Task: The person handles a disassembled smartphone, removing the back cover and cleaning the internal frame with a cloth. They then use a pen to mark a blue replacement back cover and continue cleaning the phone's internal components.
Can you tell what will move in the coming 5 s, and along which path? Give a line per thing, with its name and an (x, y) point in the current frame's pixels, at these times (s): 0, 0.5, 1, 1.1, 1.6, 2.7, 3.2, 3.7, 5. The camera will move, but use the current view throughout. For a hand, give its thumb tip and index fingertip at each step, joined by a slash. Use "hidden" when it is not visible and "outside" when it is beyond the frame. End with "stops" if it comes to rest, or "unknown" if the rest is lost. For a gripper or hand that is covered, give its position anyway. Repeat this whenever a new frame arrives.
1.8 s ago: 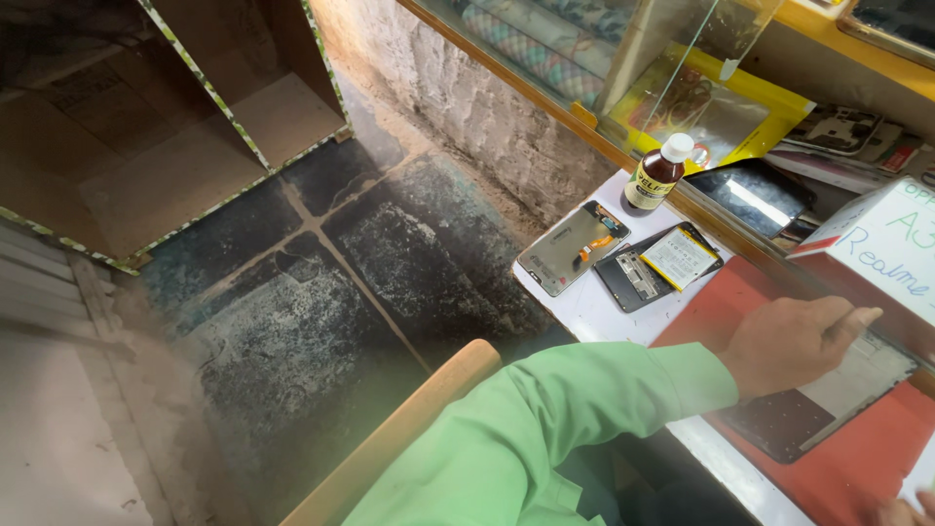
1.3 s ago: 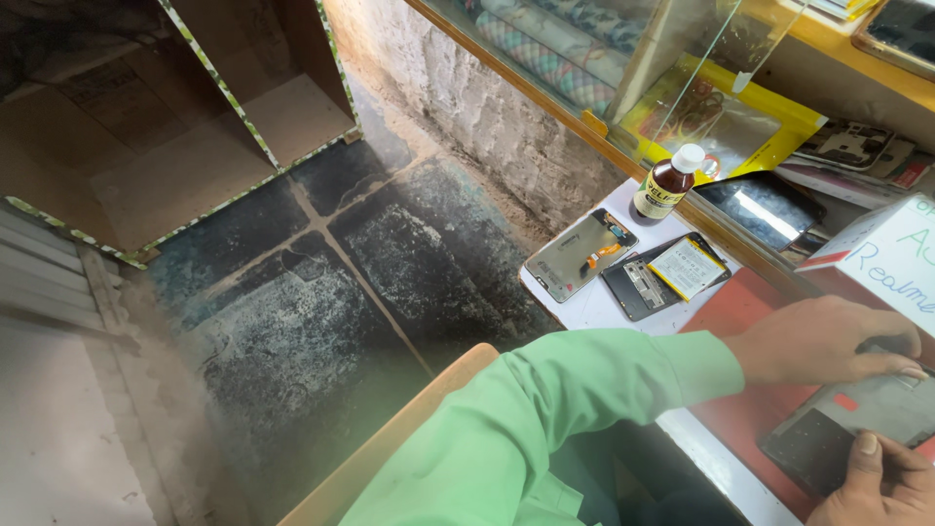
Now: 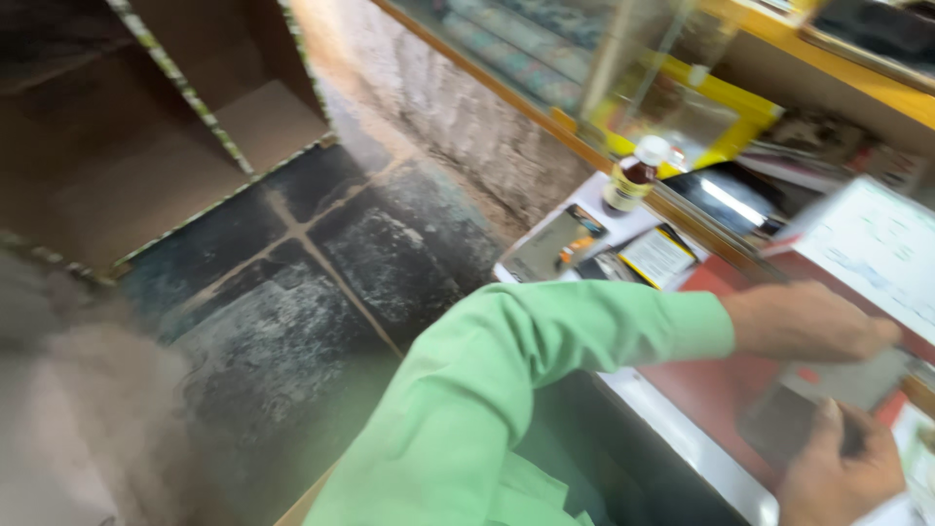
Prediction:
gray and black phone midframe: (821, 397) (843, 401) (836, 395) (837, 395) (821, 388) (793, 398) (804, 410) stops
translucent amber phone case: hidden hidden hidden hidden hidden hidden hidden outside (813, 498)
left hand: (854, 339)/(856, 333) (842, 329)/(841, 331) (845, 327)/(848, 322) (843, 328)/(847, 321) (833, 308)/(833, 309) (740, 272)/(736, 256) (776, 240)/(773, 219) (828, 266)/(807, 204) outside/(831, 469)
right hand: (819, 412)/(822, 412) (844, 409)/(841, 409) (833, 401)/(830, 402) (832, 400)/(829, 401) (822, 394)/(819, 397) (846, 403)/(870, 398) unknown

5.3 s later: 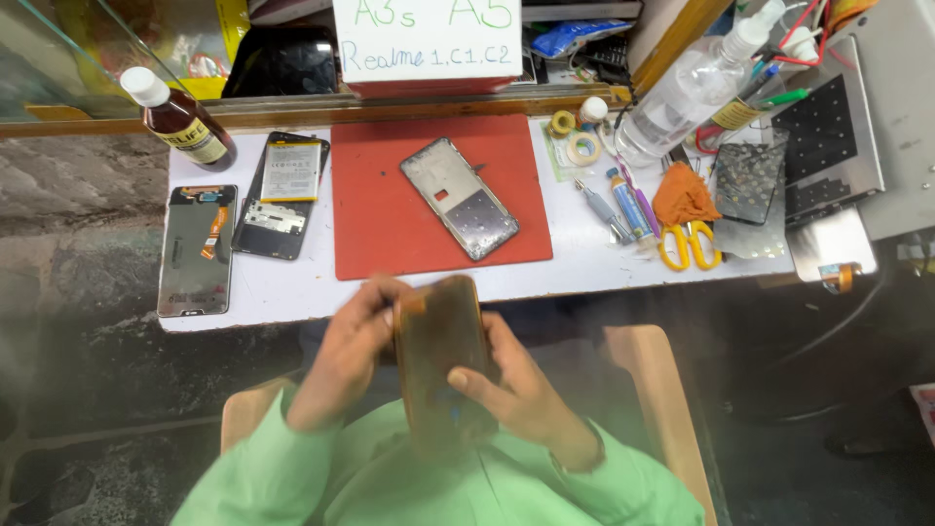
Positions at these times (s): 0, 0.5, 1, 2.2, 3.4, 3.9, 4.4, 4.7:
blue smartphone: (444, 365) (458, 449) (464, 452) (370, 253) (363, 228) (445, 195) (418, 208) (376, 195)
translucent amber phone case: (444, 365) (458, 448) (464, 451) (571, 174) stops
gray marker pen with green end: (751, 110) (751, 110) (751, 110) (751, 110) (810, 84) (477, 314) (428, 320) (481, 315)
green marker cap: (787, 96) (787, 96) (787, 96) (787, 96) (864, 67) (448, 299) (400, 311) (378, 303)
left hand: (396, 310)/(411, 306) (442, 395)/(452, 399) (451, 394)/(462, 402) (306, 269)/(306, 248) (317, 252)/(329, 242) (360, 244)/(382, 219) (337, 248)/(349, 225) (327, 242)/(329, 228)
right hand: (457, 365)/(458, 308) (472, 398)/(482, 366) (489, 425)/(501, 376) (623, 218)/(611, 212) (863, 70)/(870, 72) (471, 312)/(462, 296) (455, 331)/(448, 325) (493, 327)/(486, 297)

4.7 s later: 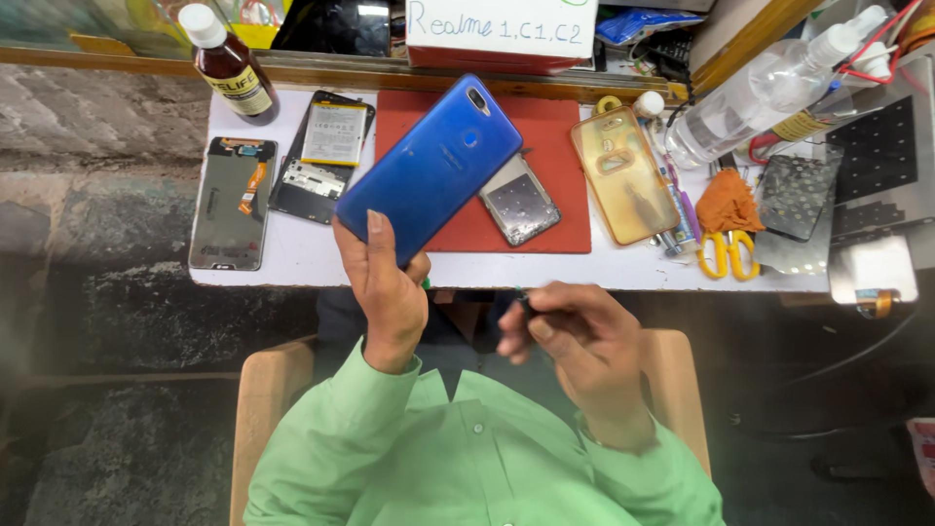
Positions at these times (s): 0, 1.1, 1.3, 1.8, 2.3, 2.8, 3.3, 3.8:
blue smartphone: (428, 171) (458, 206) (457, 209) (459, 211) (459, 213) (456, 212) (418, 154) (429, 146)
gray marker pen with green end: (532, 308) (504, 278) (511, 276) (516, 269) (523, 264) (530, 258) (522, 331) (498, 331)
left hand: (374, 213)/(375, 199) (406, 248)/(408, 228) (406, 247)/(410, 232) (406, 247)/(411, 236) (407, 249)/(407, 225) (403, 248)/(408, 232) (354, 201)/(370, 216) (366, 203)/(381, 217)
right hand: (537, 321)/(534, 290) (448, 242)/(454, 228) (450, 240)/(457, 228) (455, 234)/(460, 225) (460, 231)/(465, 223) (470, 226)/(474, 220) (480, 312)/(490, 293) (460, 320)/(472, 299)

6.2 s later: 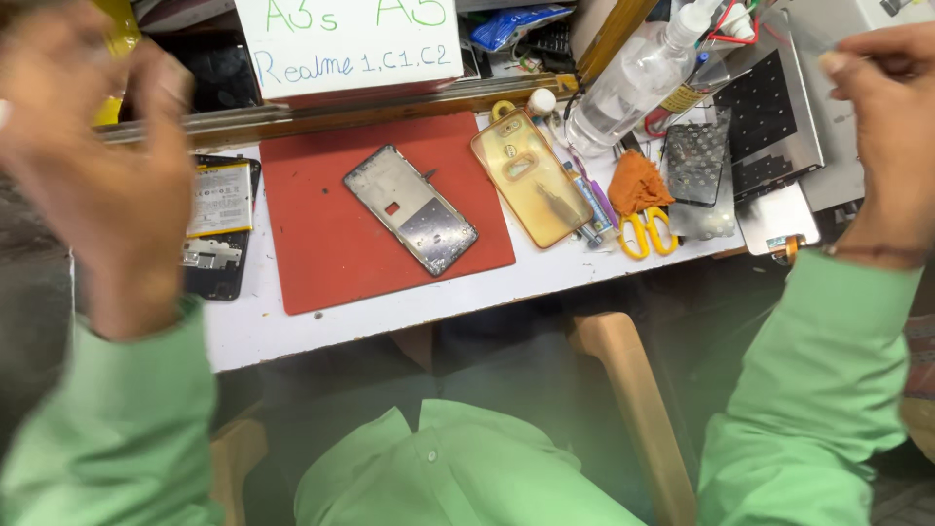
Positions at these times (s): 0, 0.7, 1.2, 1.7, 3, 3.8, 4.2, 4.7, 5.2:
gray and black phone midframe: (411, 209) (409, 202) (399, 213) (379, 239) (379, 245) (381, 248) (376, 249) (423, 237) (409, 214)
small metal blade: (430, 172) (430, 172) (430, 172) (430, 172) hidden hidden hidden (439, 211) (454, 175)
left hand: (179, 94)/(159, 78) (399, 225)/(367, 156) (392, 220)/(350, 133) (346, 233)/(315, 195) (349, 244)/(326, 214) (349, 248)/(340, 225) (349, 258)/(338, 241) (362, 201)/(399, 187) (304, 150)/(396, 132)

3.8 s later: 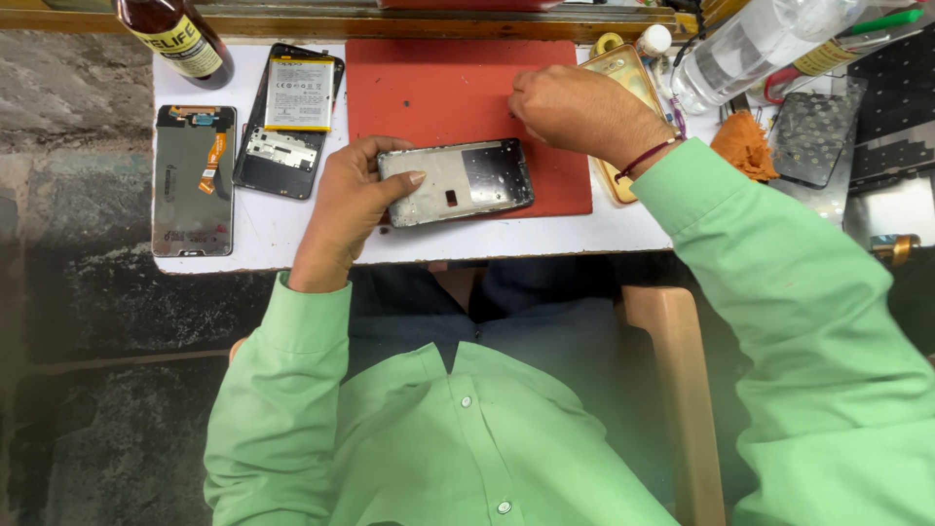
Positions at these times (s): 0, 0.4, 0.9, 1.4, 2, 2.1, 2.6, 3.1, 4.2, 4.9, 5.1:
gray and black phone midframe: (456, 181) (451, 180) (509, 174) (495, 148) (482, 129) stops
small metal blade: hidden hidden (520, 154) (548, 115) hidden hidden hidden hidden hidden hidden hidden
left hand: (419, 177)/(412, 152) (418, 187)/(409, 168) (449, 123)/(485, 119) (393, 59)/(493, 56) (414, 68)/(483, 45) (413, 69)/(481, 45) (422, 73)/(487, 42) (424, 72)/(482, 48) stops
right hand: (533, 118)/(539, 113) (541, 84)/(546, 81) (524, 151)/(533, 148) (547, 109)/(560, 115) (459, 100)/(462, 89) (453, 101)/(457, 93) (451, 106)/(450, 96) (443, 111)/(442, 102) (439, 111)/(439, 105) (443, 112)/(443, 105) (436, 115)/(435, 104)

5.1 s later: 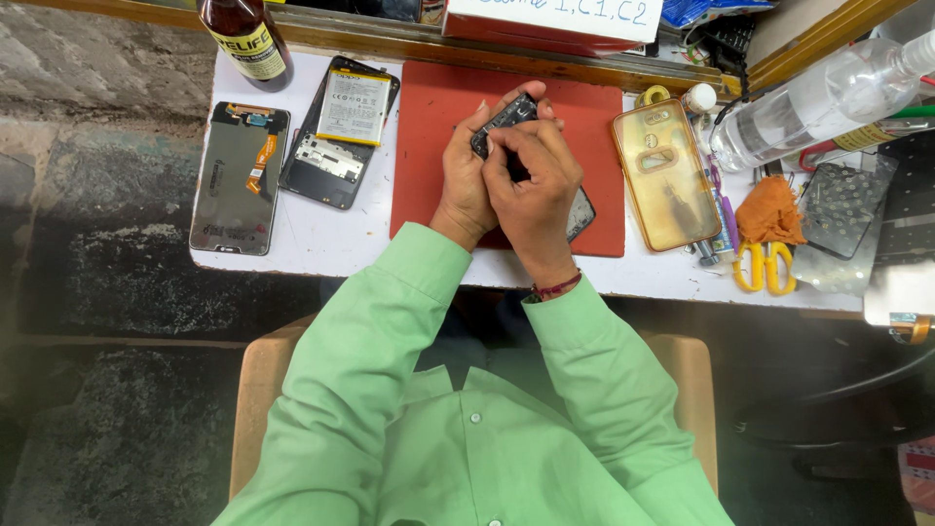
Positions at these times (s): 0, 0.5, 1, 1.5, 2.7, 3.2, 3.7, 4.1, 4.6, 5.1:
gray and black phone midframe: (529, 164) (528, 164) (527, 163) (531, 162) (550, 182) (545, 174) (549, 171) (554, 171) (536, 190) (535, 199)
left hand: (481, 105)/(536, 88) (480, 103)/(536, 88) (480, 104)/(537, 88) (475, 94)/(545, 86) (493, 162)/(480, 162) (488, 146)/(477, 148) (478, 139)/(470, 137) (471, 128)/(467, 125) (503, 122)/(491, 122) (477, 146)/(481, 139)
right hand: (493, 145)/(495, 134) (498, 141)/(500, 131) (491, 147)/(493, 138) (503, 147)/(504, 138) (578, 171)/(584, 169) (574, 167)/(580, 165) (583, 160)/(590, 156) (585, 161)/(593, 156) (565, 170)/(571, 165) (553, 173)/(559, 167)

